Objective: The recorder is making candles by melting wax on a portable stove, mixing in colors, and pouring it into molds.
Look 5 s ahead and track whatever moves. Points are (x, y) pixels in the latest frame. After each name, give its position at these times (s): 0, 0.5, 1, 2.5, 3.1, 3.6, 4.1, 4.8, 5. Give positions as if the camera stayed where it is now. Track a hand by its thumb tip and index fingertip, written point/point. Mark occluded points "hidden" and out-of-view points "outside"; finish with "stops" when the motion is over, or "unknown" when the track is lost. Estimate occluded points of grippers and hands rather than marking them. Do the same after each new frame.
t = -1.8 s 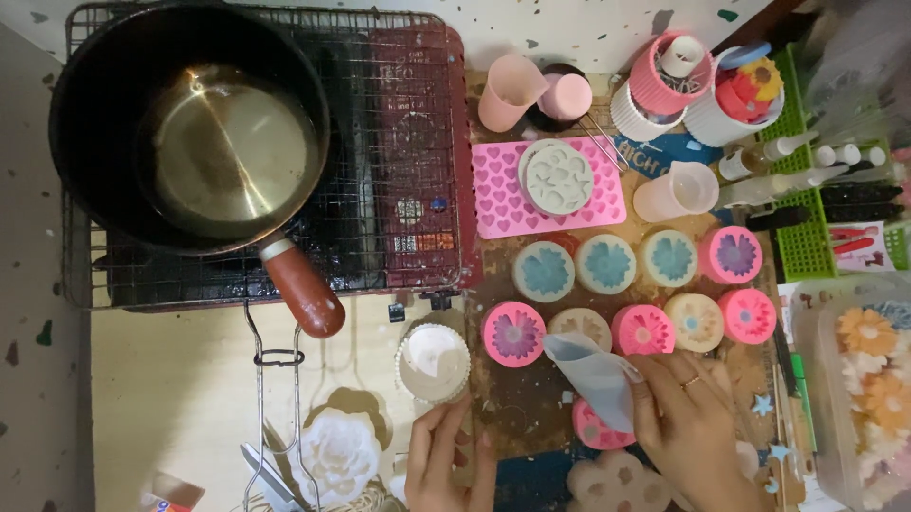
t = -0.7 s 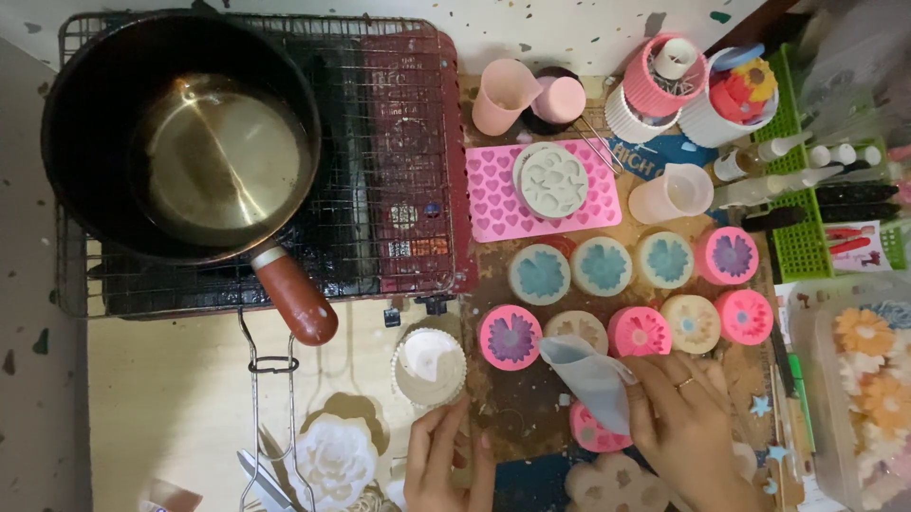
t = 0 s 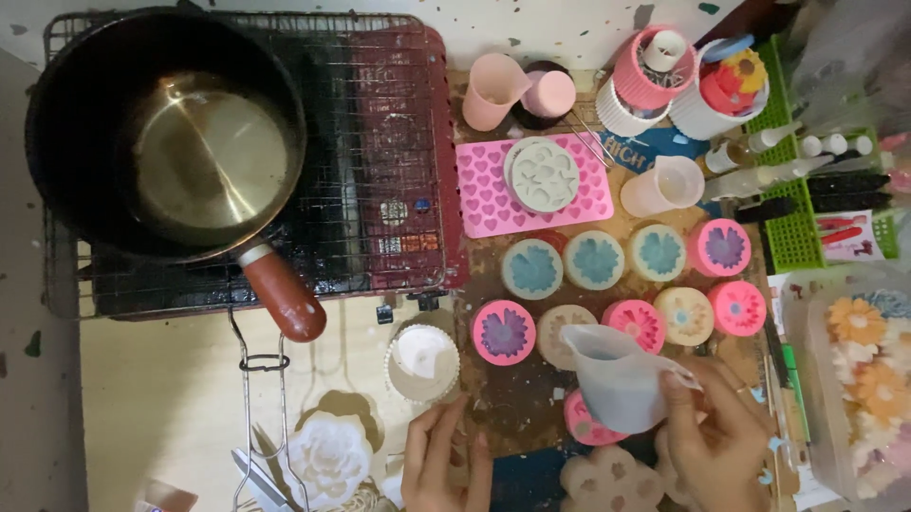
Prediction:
translucent plastic pouring cup: (621, 378) (628, 399) (626, 395) (636, 399) (644, 393) (645, 392) (646, 392) (702, 388) (698, 390)
left hand: (476, 435)/(459, 398) (487, 443)/(475, 403) (491, 447)/(479, 406) (502, 447)/(489, 405) (507, 445)/(494, 405) (506, 445)/(493, 406) (507, 445)/(495, 404) (515, 447)/(504, 405) (515, 448)/(504, 406)
right hand: (670, 375)/(673, 360) (674, 394)/(674, 381) (666, 392)/(663, 379) (675, 398)/(672, 378) (687, 392)/(684, 373) (686, 392)/(684, 371) (690, 392)/(688, 373) (754, 386)/(752, 376) (744, 390)/(745, 376)

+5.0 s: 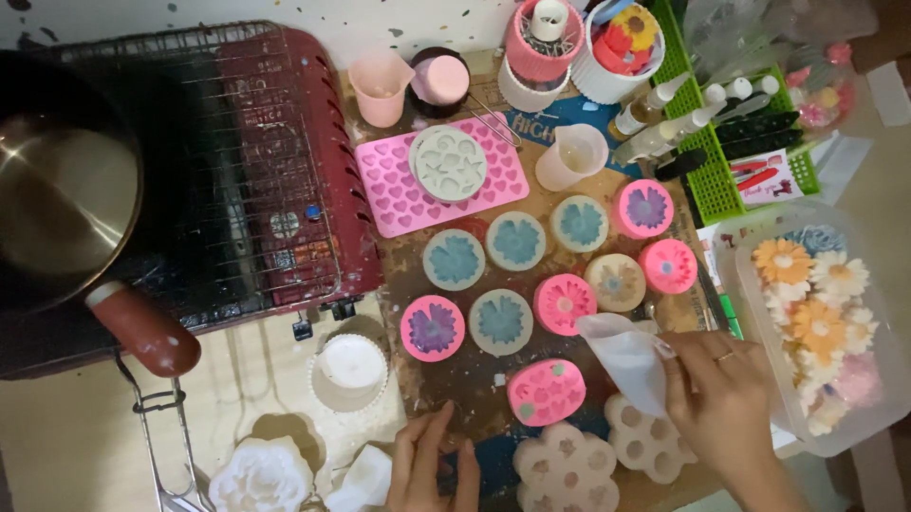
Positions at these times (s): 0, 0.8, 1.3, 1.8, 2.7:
right hand: (670, 354)/(668, 340) (665, 364)/(659, 342) (676, 360)/(665, 332) (684, 348)/(673, 318) (689, 351)/(683, 331)

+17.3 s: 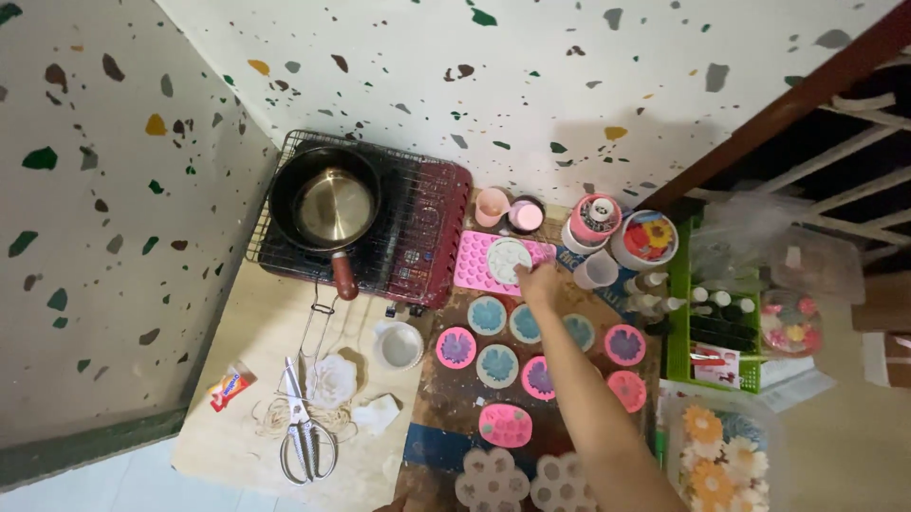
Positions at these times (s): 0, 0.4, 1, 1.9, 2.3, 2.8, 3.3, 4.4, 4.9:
small dark dye bottle: hidden hidden hidden (755, 334) (615, 422) (516, 489) (454, 472) (383, 354) (386, 349)
small black bottle cap: hidden hidden hidden hidden (640, 427) (536, 480) (481, 476) (482, 455) (488, 462)
right hand: (518, 267)/(536, 271) (539, 278)/(544, 270) (707, 417)/(703, 420) (782, 339)/(780, 339) (645, 426)/(644, 420) (552, 469)/(544, 497) (489, 486)/(491, 473) (480, 462)/(488, 445) (485, 472)/(495, 453)

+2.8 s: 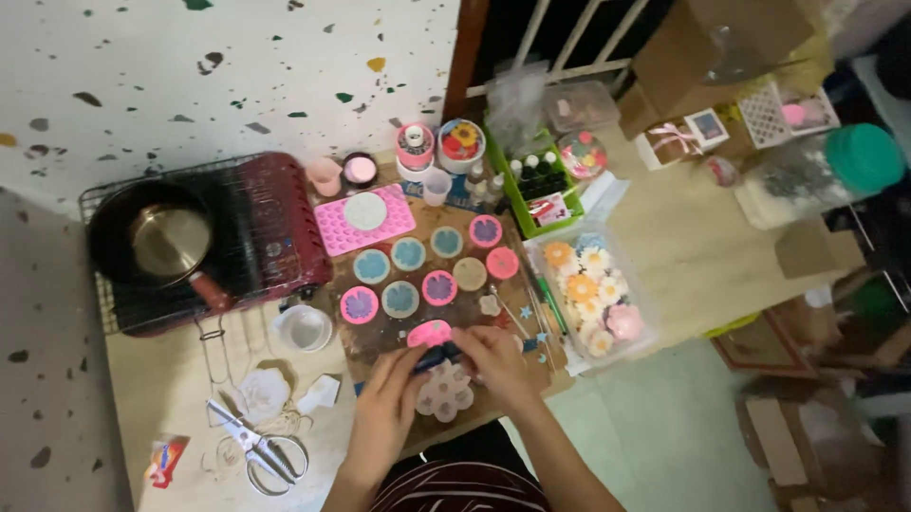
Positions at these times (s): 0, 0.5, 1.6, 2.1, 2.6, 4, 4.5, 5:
small dark dye bottle: (431, 357) (381, 378) (288, 339) (289, 333) (291, 332) (287, 330) (318, 358) (389, 345)
small black bottle cap: (451, 348) (403, 366) (399, 353) (405, 355) (413, 356) (422, 360) (332, 369) (415, 342)
left hand: (421, 377)/(421, 345) (377, 382)/(384, 368) (298, 338)/(287, 337) (298, 336)/(288, 333) (302, 332)/(291, 331) (299, 326)/(286, 323) (295, 358)/(301, 373) (380, 345)/(388, 347)
right hand: (458, 333)/(463, 357) (411, 368)/(410, 360) (399, 359)/(400, 344) (406, 362)/(408, 346) (414, 363)/(417, 348) (421, 365)/(424, 350) (338, 381)/(332, 359) (432, 337)/(431, 350)

